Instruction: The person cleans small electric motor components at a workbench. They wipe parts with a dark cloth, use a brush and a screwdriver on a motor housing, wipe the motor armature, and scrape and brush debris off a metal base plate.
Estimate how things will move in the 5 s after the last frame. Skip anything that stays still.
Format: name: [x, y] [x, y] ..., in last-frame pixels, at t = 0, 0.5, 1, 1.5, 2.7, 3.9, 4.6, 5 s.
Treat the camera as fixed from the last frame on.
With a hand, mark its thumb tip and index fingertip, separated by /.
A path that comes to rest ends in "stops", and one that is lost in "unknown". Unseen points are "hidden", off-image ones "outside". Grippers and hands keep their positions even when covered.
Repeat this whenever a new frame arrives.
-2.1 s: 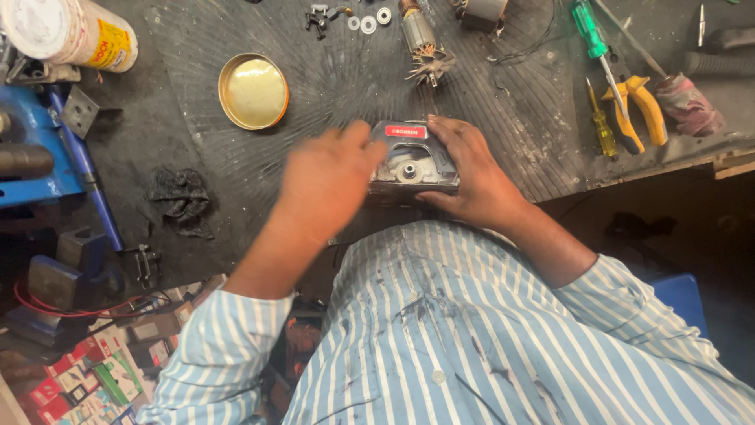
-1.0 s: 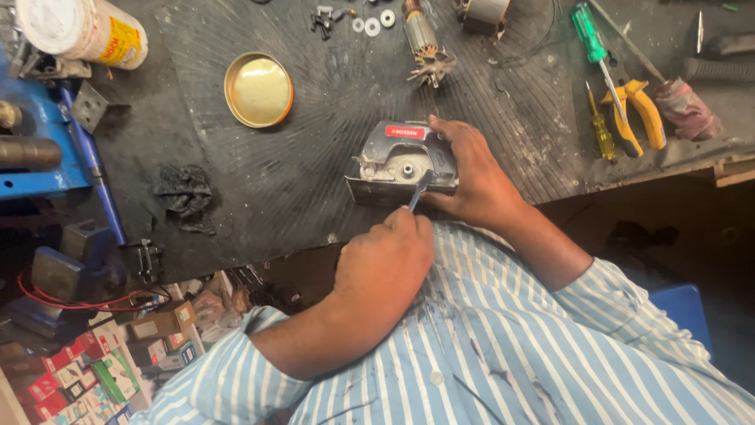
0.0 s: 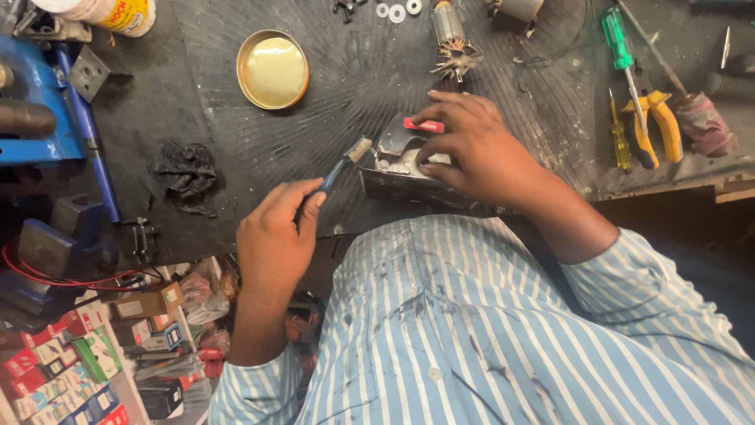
metal saw guard housing with base plate: [407, 162] [412, 156] [405, 149] [414, 152] [431, 148] [422, 139] [418, 138] [419, 146]
blue toothbrush: [334, 176] [366, 160] [338, 205] [349, 190] [394, 138] [382, 156] [383, 144] [360, 150]
left hand: [321, 197]/[315, 184] [381, 187]/[371, 182] [327, 211]/[325, 196] [335, 197]/[335, 186] [365, 153]/[382, 144] [368, 164]/[377, 154] [369, 159]/[370, 151] [345, 146]/[341, 145]
right hand: [426, 174]/[427, 164] [424, 188]/[418, 100] [460, 193]/[435, 168] [439, 181]/[421, 158] [447, 152]/[457, 88] [421, 124]/[428, 77] [419, 125]/[420, 79] [414, 139]/[399, 99]

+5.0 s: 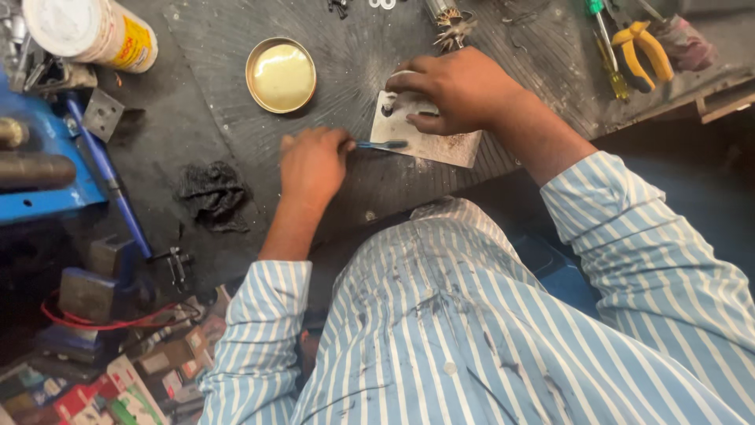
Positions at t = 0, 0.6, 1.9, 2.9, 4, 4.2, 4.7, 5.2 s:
blue toothbrush: [366, 145] [351, 161] [371, 167] [344, 153] [359, 160] stops
left hand: [352, 144]/[346, 144] [355, 161]/[331, 168] [363, 165]/[339, 166] [346, 149]/[324, 147] [352, 157]/[329, 151] stops
right hand: [418, 120]/[397, 85] [386, 120]/[377, 88] [388, 109]/[377, 86] stops

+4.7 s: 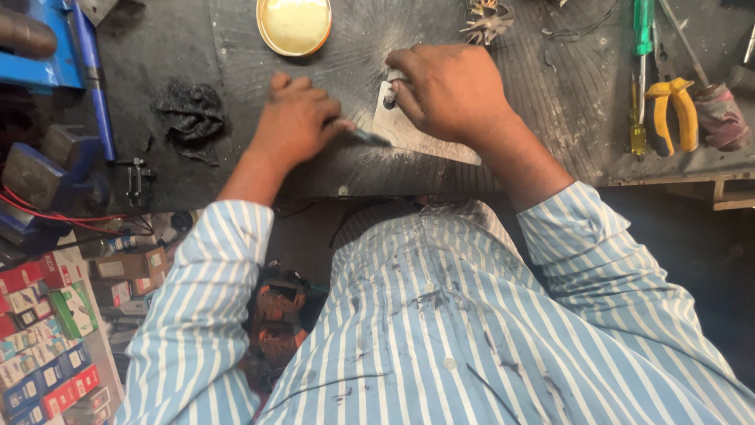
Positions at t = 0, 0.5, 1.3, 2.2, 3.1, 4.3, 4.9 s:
blue toothbrush: [355, 132] [359, 133] [365, 128] [360, 111] [384, 116] [384, 116] [408, 121]
left hand: [346, 127]/[327, 116] [347, 126]/[326, 113] [355, 120]/[333, 105] [360, 108]/[339, 96] [381, 114]/[351, 112] [372, 113]/[348, 107] [398, 119]/[367, 113]
right hand: [395, 88]/[396, 61] [393, 87]/[395, 61] [393, 85]/[393, 60] [393, 85]/[391, 60] [391, 85]/[391, 60] [399, 80]/[416, 75] [410, 74]/[423, 65]

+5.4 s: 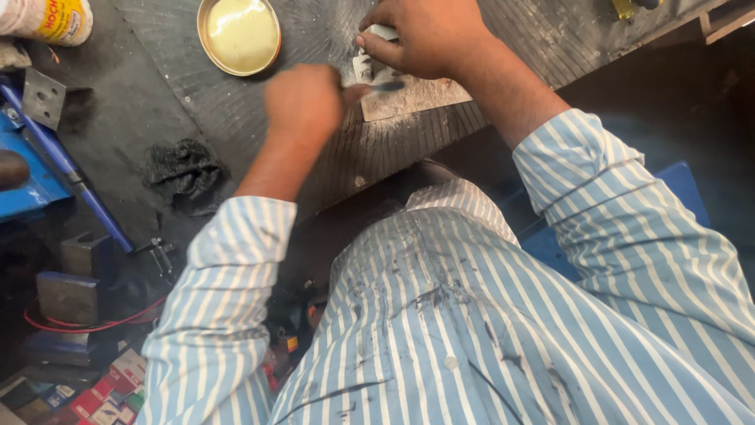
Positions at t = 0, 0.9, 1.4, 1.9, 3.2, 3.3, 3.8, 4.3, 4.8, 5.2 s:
metal saw guard housing with base plate: [407, 80] [404, 81] [404, 80] [405, 87] [395, 87] [390, 86] [387, 83] [383, 84] [384, 82] [385, 72]
blue toothbrush: [372, 89] [375, 96] [374, 101] [353, 117] [370, 136] [368, 133] [383, 128] [401, 131] [397, 128] [385, 130]
left hand: [370, 88]/[334, 90] [368, 96]/[334, 114] [370, 103]/[333, 113] [348, 119]/[317, 128] [362, 174]/[365, 138] [363, 173]/[361, 133] [370, 178]/[378, 126] [375, 182]/[388, 132] [372, 176]/[387, 126] [377, 167]/[385, 127]
right hand: [362, 41]/[373, 28] [363, 42]/[370, 29] [360, 44]/[368, 33] [363, 48]/[372, 31] [355, 37]/[371, 22] [354, 32]/[370, 21] [364, 42]/[352, 7] [357, 43]/[351, 8] [360, 38]/[353, 6] [410, 61]/[409, 24]

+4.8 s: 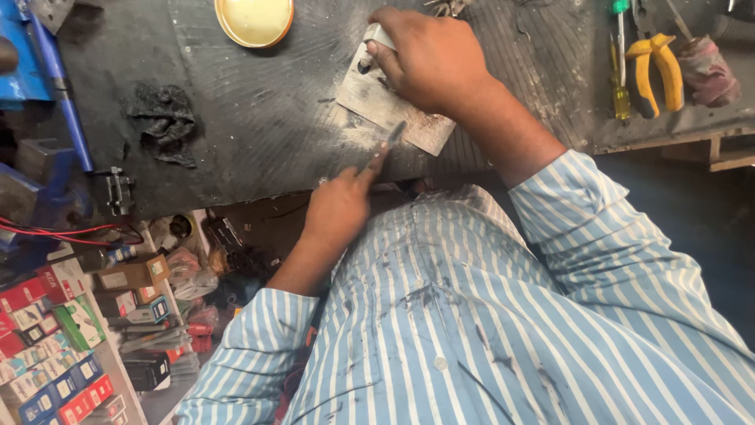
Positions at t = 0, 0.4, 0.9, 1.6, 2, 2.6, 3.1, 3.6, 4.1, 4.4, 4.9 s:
metal saw guard housing with base plate: [392, 97] [385, 88] [409, 85] [446, 114] [445, 107] [439, 113] [438, 114] [438, 115] [431, 110] stops
blue toothbrush: [388, 144] [375, 142] [410, 130] [464, 143] [462, 142] [433, 142] [436, 148] [459, 146] [469, 166] [452, 148] [467, 165]
left hand: [350, 180]/[379, 139] [357, 174]/[376, 139] [407, 193]/[397, 166] [492, 86]/[481, 53] [486, 78]/[457, 63] [476, 78]/[449, 62] [478, 78]/[448, 65] [479, 77]/[450, 64] [472, 60]/[441, 62] [466, 51]/[451, 53] [464, 18]/[446, 37]
right hand: [372, 48]/[377, 17] [401, 87]/[409, 52] [409, 150]/[395, 161] [476, 171]/[469, 160] [482, 171]/[468, 147] [449, 170]/[441, 153] [453, 179]/[443, 158] [479, 182]/[467, 157] [485, 190]/[477, 173] [471, 182]/[462, 161] [480, 193]/[478, 186]

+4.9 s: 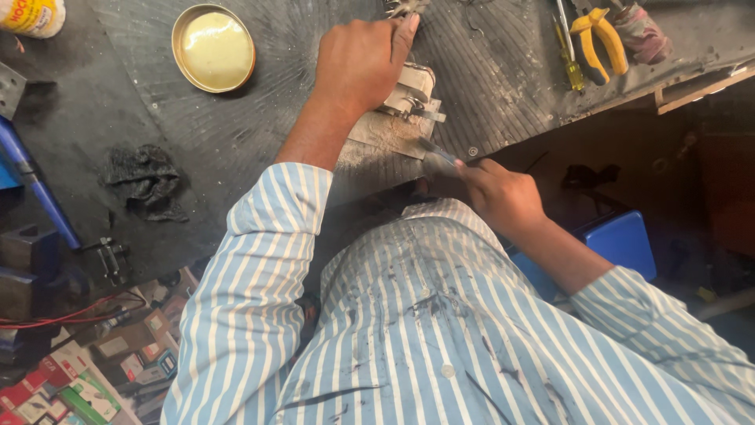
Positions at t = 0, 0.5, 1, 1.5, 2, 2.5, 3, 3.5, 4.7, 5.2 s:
blue toothbrush: [446, 156] [449, 154] [445, 156] [431, 149] [422, 151] [426, 158] [425, 155] [438, 163] [407, 140] [418, 141]
right hand: [464, 179]/[460, 173] [465, 171]/[455, 159] [465, 182]/[455, 167] [457, 176]/[445, 161] [453, 181]/[437, 162] [457, 184]/[440, 167] [452, 182]/[438, 166] [463, 187]/[449, 171] [434, 168]/[422, 151] [447, 166]/[433, 151]

